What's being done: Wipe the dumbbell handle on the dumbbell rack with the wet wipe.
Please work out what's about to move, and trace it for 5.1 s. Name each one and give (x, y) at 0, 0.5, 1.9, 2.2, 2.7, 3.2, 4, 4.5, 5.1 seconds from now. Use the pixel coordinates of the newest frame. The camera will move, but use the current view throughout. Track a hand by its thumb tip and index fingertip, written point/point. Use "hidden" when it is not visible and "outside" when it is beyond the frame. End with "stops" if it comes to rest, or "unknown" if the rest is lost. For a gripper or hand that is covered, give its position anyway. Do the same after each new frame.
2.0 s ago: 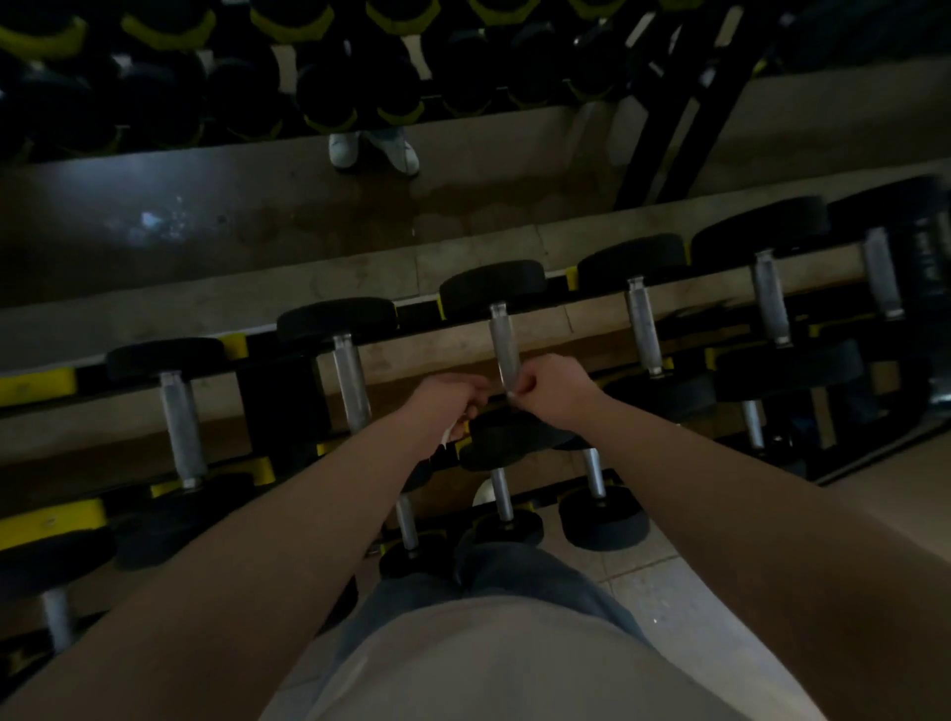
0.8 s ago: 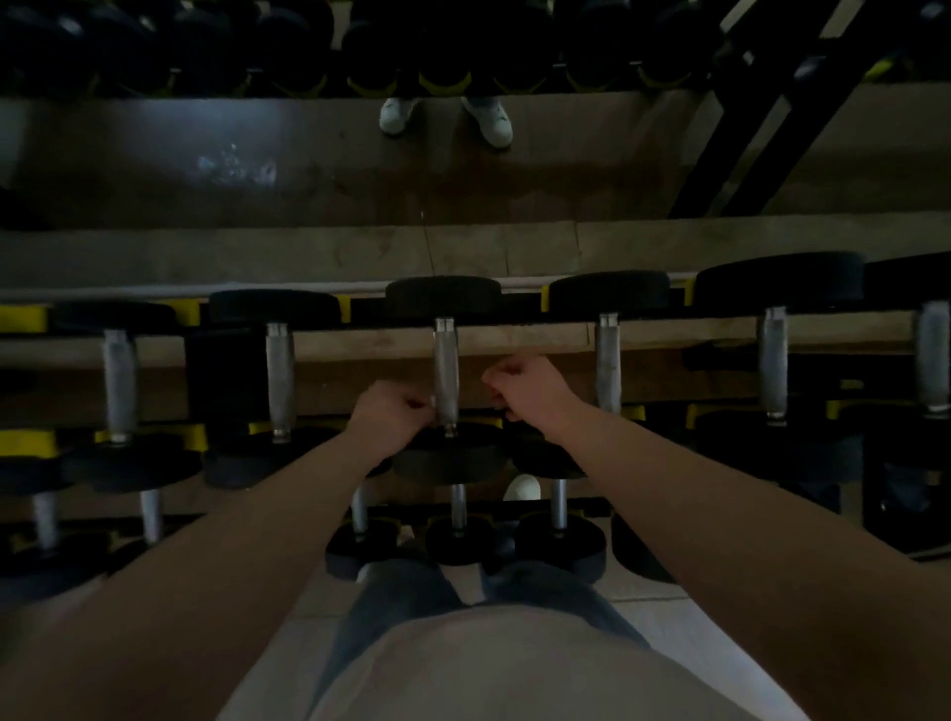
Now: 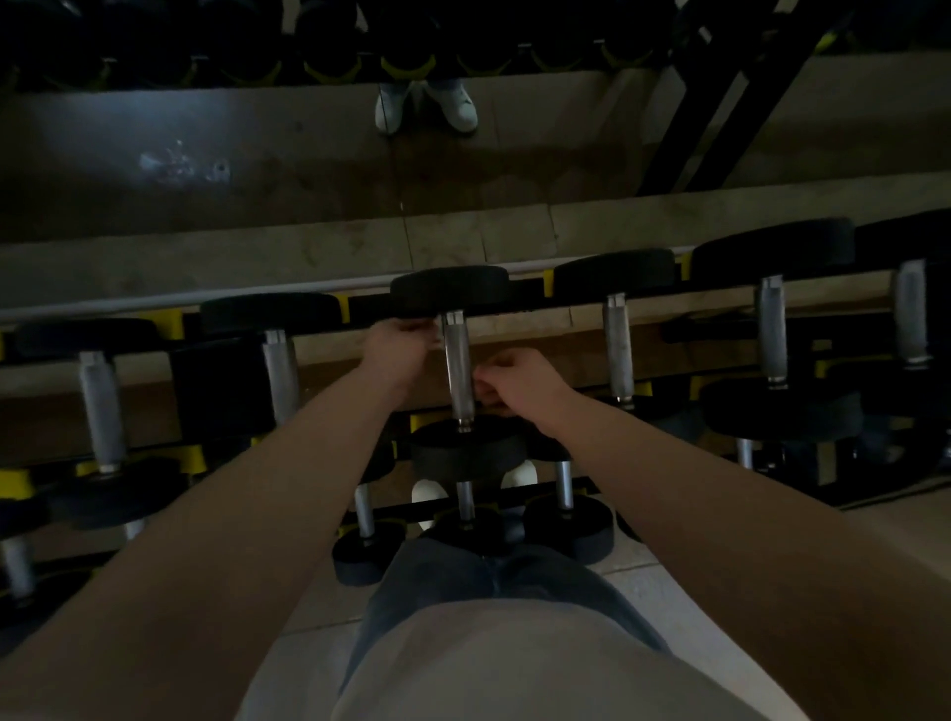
small white wet wipe: (437, 333) (438, 342) hidden hidden (571, 376) (671, 368) hidden hidden (631, 350)
left hand: (435, 325)/(440, 318) (441, 336)/(441, 335) (438, 377)/(448, 382) (448, 394)/(445, 402) (569, 362)/(564, 360) (674, 366)/(659, 368) (604, 363)/(611, 359) (614, 348)/(610, 343) (609, 355)/(605, 354)
right hand: (477, 366)/(473, 373) (470, 366)/(470, 376) (489, 385)/(479, 390) (490, 384)/(481, 390) (579, 378)/(571, 362) (675, 362)/(674, 350) (645, 375)/(639, 378) (637, 376)/(646, 393) (628, 357)/(620, 356)

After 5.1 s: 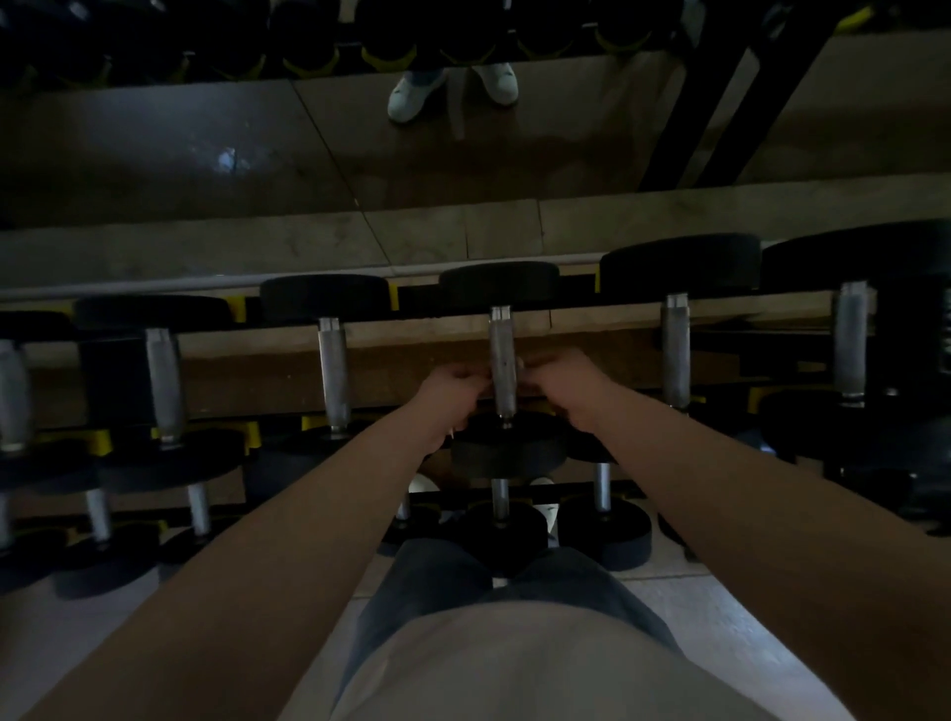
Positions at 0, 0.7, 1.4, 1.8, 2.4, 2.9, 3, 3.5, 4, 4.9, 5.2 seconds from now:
small white wet wipe: (520, 366) (499, 351) (488, 397) (490, 404) (522, 365) hidden hidden hidden hidden (476, 360) (484, 390)
left hand: (486, 371)/(491, 369) (498, 384)/(494, 379) (481, 387)/(479, 379) (478, 387)/(479, 380) (486, 383)/(493, 370) (495, 383)/(497, 373) (489, 383)/(493, 372) (477, 383)/(480, 370) (494, 383)/(498, 376) (463, 382)/(475, 376) (482, 384)/(485, 374)
right hand: (513, 374)/(511, 371) (507, 349)/(501, 347) (494, 392)/(495, 400) (498, 407)/(496, 413) (522, 367)/(512, 363) (526, 379)/(496, 359) (526, 364)/(497, 333) (526, 388)/(503, 378) (520, 394)/(520, 410) (485, 351)/(494, 357) (488, 379)/(486, 385)

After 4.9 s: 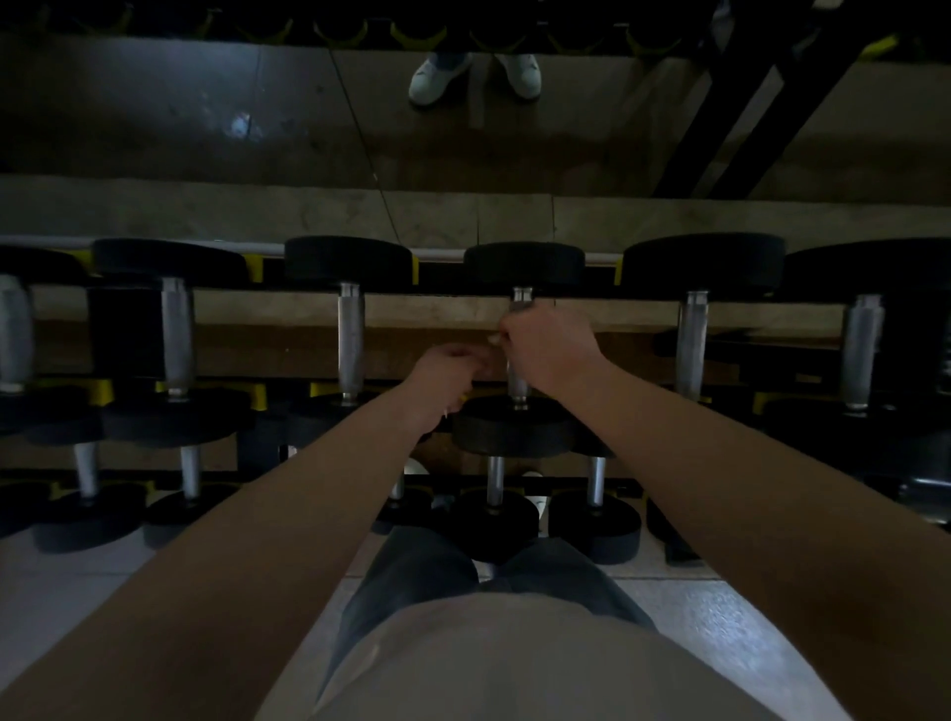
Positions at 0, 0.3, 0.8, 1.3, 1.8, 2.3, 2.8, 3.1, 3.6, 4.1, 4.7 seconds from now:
small white wet wipe: (495, 339) (500, 369) (497, 324) (502, 338) (503, 307) (561, 349) (680, 349) (697, 348) (736, 315) (724, 314) (707, 343)
left hand: (479, 359)/(491, 355) (499, 362)/(501, 353) (492, 309)/(498, 304) (502, 327)/(505, 331) (507, 316)/(510, 309) (561, 345)/(555, 337) (695, 354)/(685, 348) (701, 341)/(679, 336) (692, 348)/(687, 338) (674, 367)/(678, 348) (664, 383)/(689, 358)
right hand: (505, 330)/(513, 338) (505, 358)/(502, 364) (549, 345)/(532, 336) (546, 362)/(530, 356) (545, 365)/(531, 361) (554, 350)/(560, 337) (688, 344)/(690, 333) (724, 349)/(720, 332) (748, 313)/(744, 297) (733, 320)/(723, 305) (715, 343)/(698, 335)

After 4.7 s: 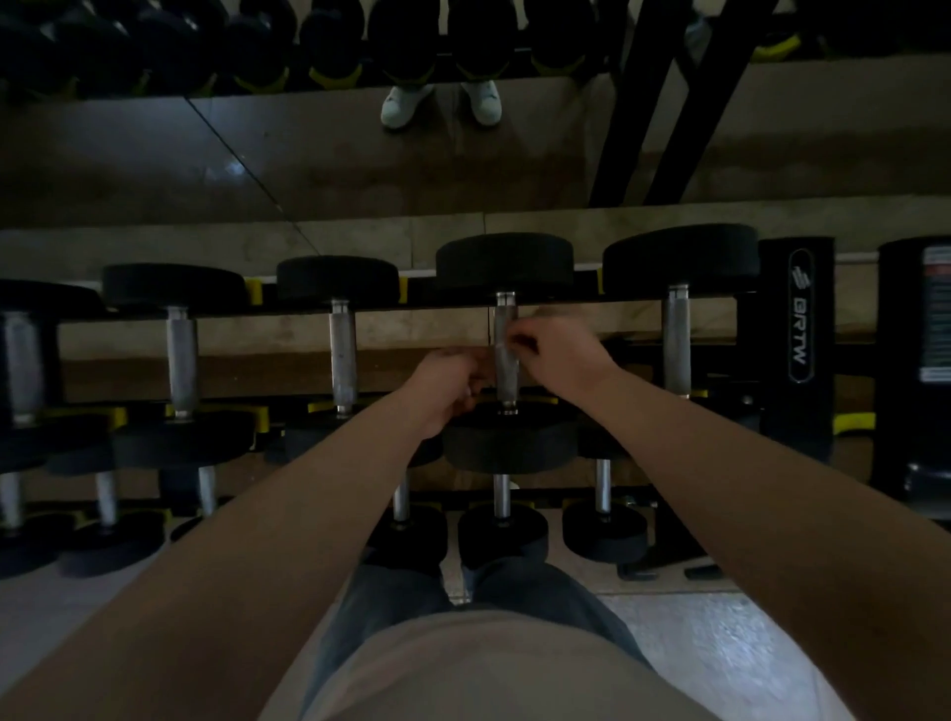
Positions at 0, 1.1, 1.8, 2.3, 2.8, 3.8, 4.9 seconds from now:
small white wet wipe: (508, 342) (463, 367) (525, 320) hidden hidden (493, 341) hidden
left hand: (468, 384)/(498, 358) (479, 375)/(475, 365) (461, 366)/(486, 367) (453, 371)/(470, 376) (461, 368)/(477, 371) (495, 336)/(494, 331) (496, 364)/(501, 368)
right hand: (513, 342)/(502, 335) (524, 376)/(514, 383) (520, 344)/(509, 331) (524, 349)/(501, 318) (520, 361)/(507, 354) (496, 335)/(498, 327) (531, 358)/(517, 359)

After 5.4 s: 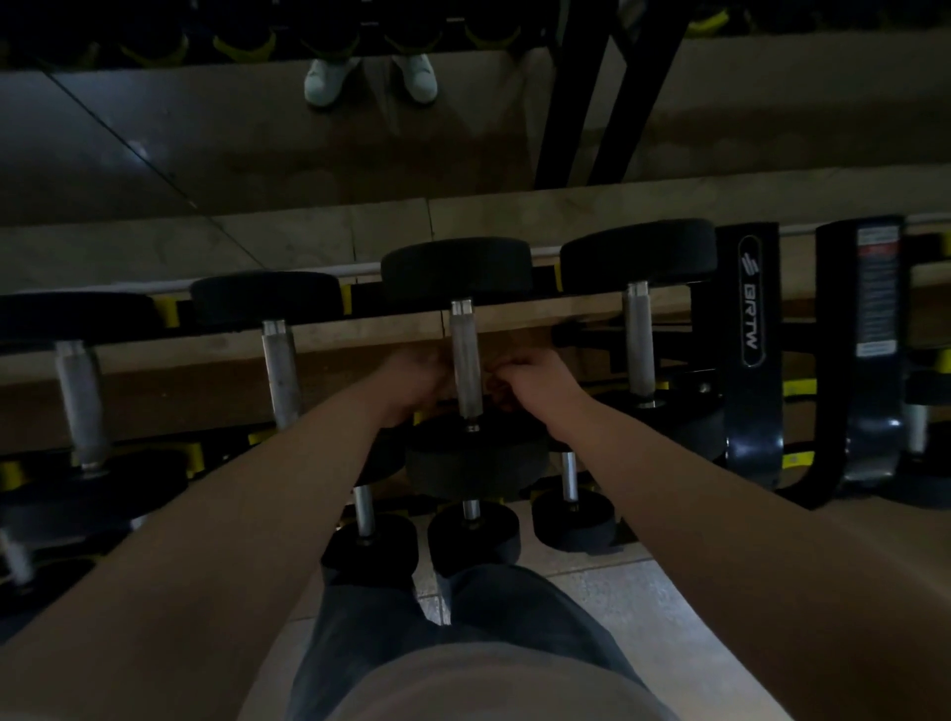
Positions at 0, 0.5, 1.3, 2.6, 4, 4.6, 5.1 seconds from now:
small white wet wipe: hidden (446, 356) (466, 417) (674, 306) hidden (651, 336) (642, 315)
left hand: (454, 366)/(467, 365) (448, 348)/(447, 346) (484, 410)/(475, 388) (646, 339)/(641, 345) (635, 351)/(640, 351) (625, 358)/(629, 356) (612, 360)/(628, 350)
right hand: (500, 373)/(487, 371) (500, 369)/(487, 368) (481, 424)/(483, 399) (679, 314)/(676, 294) (658, 375)/(658, 378) (653, 336)/(646, 334) (652, 318)/(637, 320)

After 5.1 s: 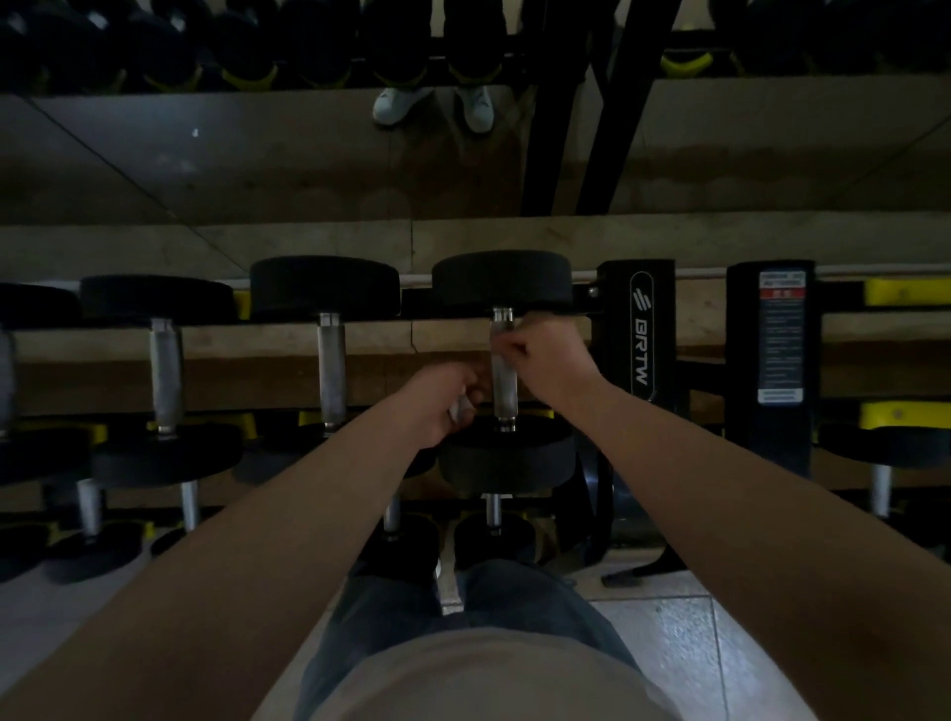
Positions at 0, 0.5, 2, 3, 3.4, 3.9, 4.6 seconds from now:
small white wet wipe: (495, 340) (495, 331) (481, 407) (482, 390) (480, 351) (478, 394) (493, 374)
left hand: (470, 382)/(487, 374) (463, 387)/(490, 369) (490, 418)/(471, 426) (484, 385)/(483, 401) (488, 349)/(492, 354) (491, 395)/(492, 403) (493, 361)/(500, 361)
right hand: (501, 344)/(492, 345) (502, 328)/(495, 331) (521, 376)/(509, 372) (521, 376)/(512, 375) (530, 378)/(519, 378) (528, 380)/(518, 380) (492, 374)/(494, 355)

